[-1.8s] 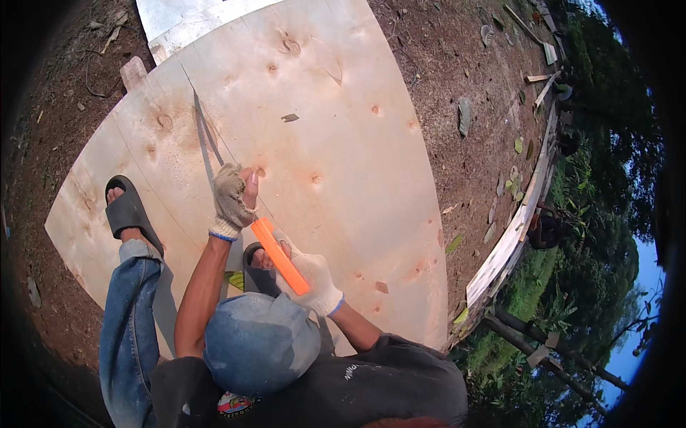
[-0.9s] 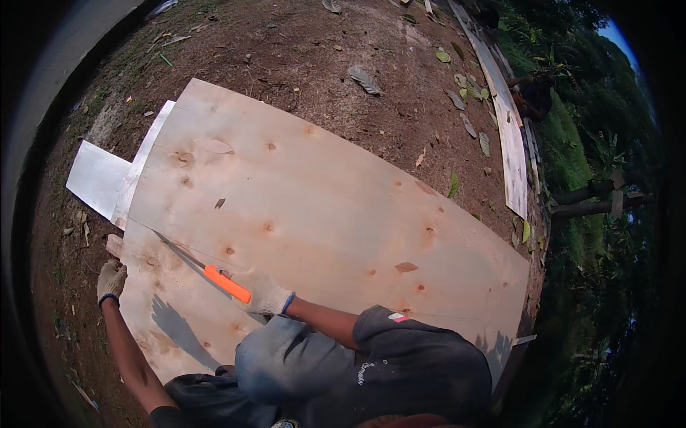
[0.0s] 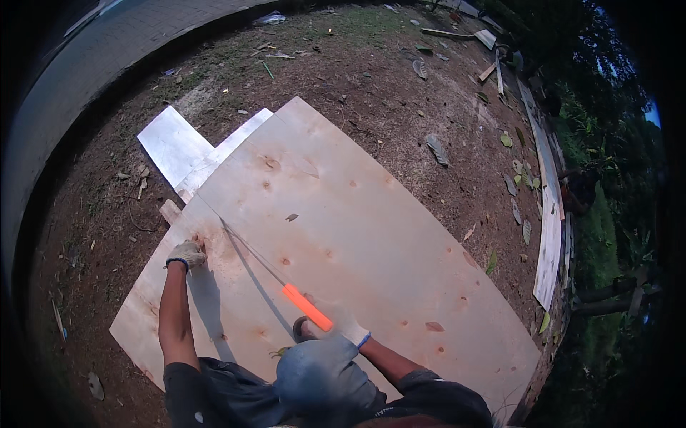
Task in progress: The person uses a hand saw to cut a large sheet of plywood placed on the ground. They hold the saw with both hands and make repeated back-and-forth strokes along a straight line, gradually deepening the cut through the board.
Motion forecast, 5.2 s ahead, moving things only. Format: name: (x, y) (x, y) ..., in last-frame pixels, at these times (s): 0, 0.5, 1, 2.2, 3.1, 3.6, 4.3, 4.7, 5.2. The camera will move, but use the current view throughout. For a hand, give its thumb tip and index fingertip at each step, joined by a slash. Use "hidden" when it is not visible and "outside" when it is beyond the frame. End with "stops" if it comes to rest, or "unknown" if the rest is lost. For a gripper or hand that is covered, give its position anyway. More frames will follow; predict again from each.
hand saw with orange handle: (287, 290) (282, 272) (264, 274) (278, 279) (292, 296) (290, 279) (295, 288) (305, 297) (282, 278)
left hand: (205, 260)/(204, 239) (213, 255)/(212, 235) (191, 262)/(186, 261) (194, 259)/(189, 254) (191, 258)/(188, 255) (193, 265)/(188, 260) (188, 268)/(183, 264) (191, 261)/(185, 262) (183, 269)/(179, 269)
right hand: (306, 313)/(303, 295) (303, 298)/(299, 282) (288, 304)/(286, 288) (296, 299)/(297, 300) (304, 319)/(307, 315) (309, 308)/(300, 287) (318, 322)/(306, 293) (323, 322)/(315, 296) (313, 309)/(301, 285)

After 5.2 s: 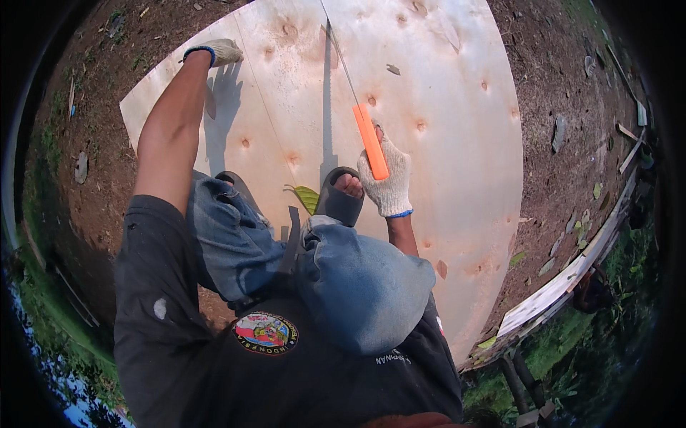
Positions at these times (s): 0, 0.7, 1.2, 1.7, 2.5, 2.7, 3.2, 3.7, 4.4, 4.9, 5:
hand saw with orange handle: (359, 109) (368, 112) (360, 113) (351, 128) (350, 131) (348, 130) (353, 133) (334, 109) (350, 108) (364, 100) (367, 95)
left hand: (240, 54)/(236, 53) (233, 55)/(228, 48) (242, 44)/(239, 12) (301, 60)/(291, 13) (313, 132)/(289, 73) (315, 131)/(291, 70) (315, 133)/(291, 70) (302, 125)/(274, 72) (335, 172)/(297, 130) (333, 188)/(307, 156) (339, 183)/(309, 151)
right hand: (371, 163)/(376, 130) (378, 168)/(386, 142) (361, 154)/(369, 141) (353, 165)/(365, 153) (355, 171)/(360, 160) (355, 170)/(357, 159) (355, 175)/(355, 160) (340, 163)/(347, 143) (345, 147)/(351, 139) (366, 136)/(371, 123) (368, 128)/(372, 117)

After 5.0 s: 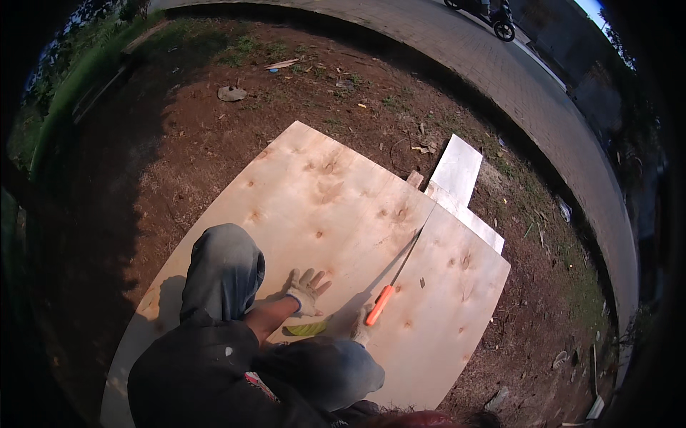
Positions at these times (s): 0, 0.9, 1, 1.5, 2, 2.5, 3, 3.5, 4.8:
hand saw with orange handle: (389, 288) (393, 291) (396, 294) (406, 283) (403, 277) (386, 292) (379, 302) (387, 300) (381, 310)
left hand: (327, 314)/(331, 281) (325, 319)/(323, 282) (325, 320)/(322, 283) (321, 323)/(323, 284) (316, 323)/(322, 285) (328, 314)/(331, 273) (358, 279)/(370, 235) stops
right hand: (371, 306)/(378, 303) (371, 314)/(383, 309) (375, 316)/(389, 311) (390, 304)/(408, 300) (382, 297)/(401, 291) (364, 312)/(386, 306) (355, 326)/(380, 315) (370, 318)/(387, 309) (359, 337)/(376, 327)

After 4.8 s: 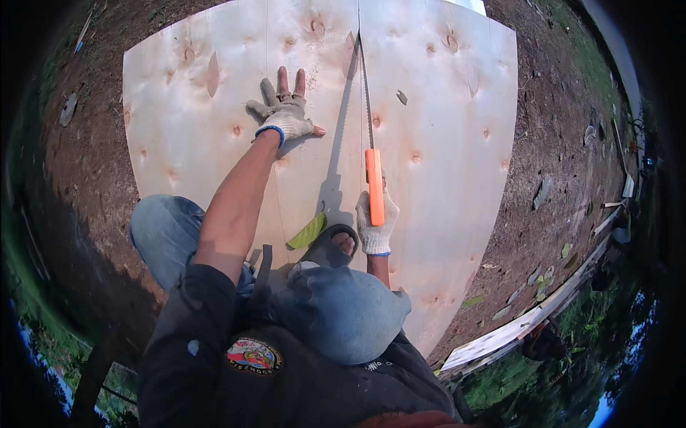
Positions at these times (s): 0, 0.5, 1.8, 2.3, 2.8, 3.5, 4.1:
hand saw with orange handle: (372, 153) (388, 166) (381, 182) (371, 135) (377, 170) (374, 168) (372, 159)
right hand: (365, 201)/(379, 178) (374, 212)/(375, 215) (376, 216)/(389, 196) (370, 188)/(377, 171) (372, 212)/(378, 204) (370, 209)/(377, 188) (367, 208)/(377, 187)

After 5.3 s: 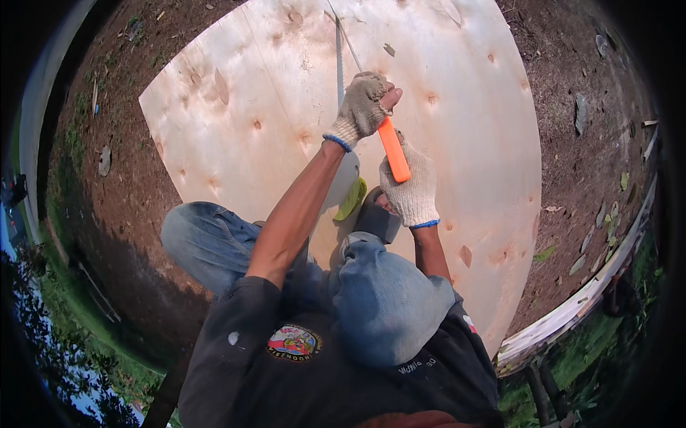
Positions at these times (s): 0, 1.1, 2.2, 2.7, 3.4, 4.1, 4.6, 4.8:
hand saw with orange handle: (384, 122) (375, 114) (385, 129) (383, 129) (388, 99) (386, 119) (388, 122) (382, 118)
left hand: (402, 96)/(393, 105) (395, 84)/(379, 101) (407, 102)/(383, 109) (401, 97)/(386, 108) (401, 64)/(386, 83) (399, 74)/(380, 93) (406, 79)/(385, 97) (400, 76)/(385, 94)
right hand: (386, 162)/(391, 142) (380, 158)/(387, 128) (391, 175)/(396, 146) (385, 169)/(392, 144) (392, 148)/(404, 104) (398, 172)/(406, 130) (393, 185)/(406, 143) (388, 177)/(400, 139)

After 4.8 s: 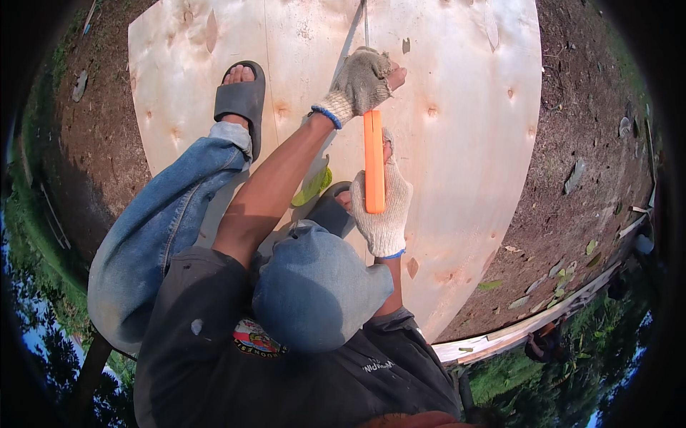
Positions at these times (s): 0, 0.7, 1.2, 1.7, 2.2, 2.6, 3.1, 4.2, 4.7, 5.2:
hand saw with orange handle: (372, 116) (375, 132) (369, 125) (369, 151) (378, 114) (368, 127) (372, 152) (371, 154) (372, 128) (356, 144)
left hand: (409, 77)/(385, 89) (410, 91)/(382, 100) (408, 88)/(379, 96) (411, 115)/(377, 119) (413, 82)/(389, 90) (404, 92)/(380, 100) (411, 110)/(383, 115) (402, 114)/(379, 119) (399, 90)/(378, 98) (386, 106)/(366, 112)
right hand: (358, 181)/(384, 144) (362, 187)/(380, 154) (357, 183)/(374, 155) (357, 192)/(380, 163) (358, 181)/(381, 146) (354, 186)/(379, 148) (363, 191)/(383, 160) (360, 191)/(378, 165) (358, 169)/(378, 139) (352, 186)/(373, 154)

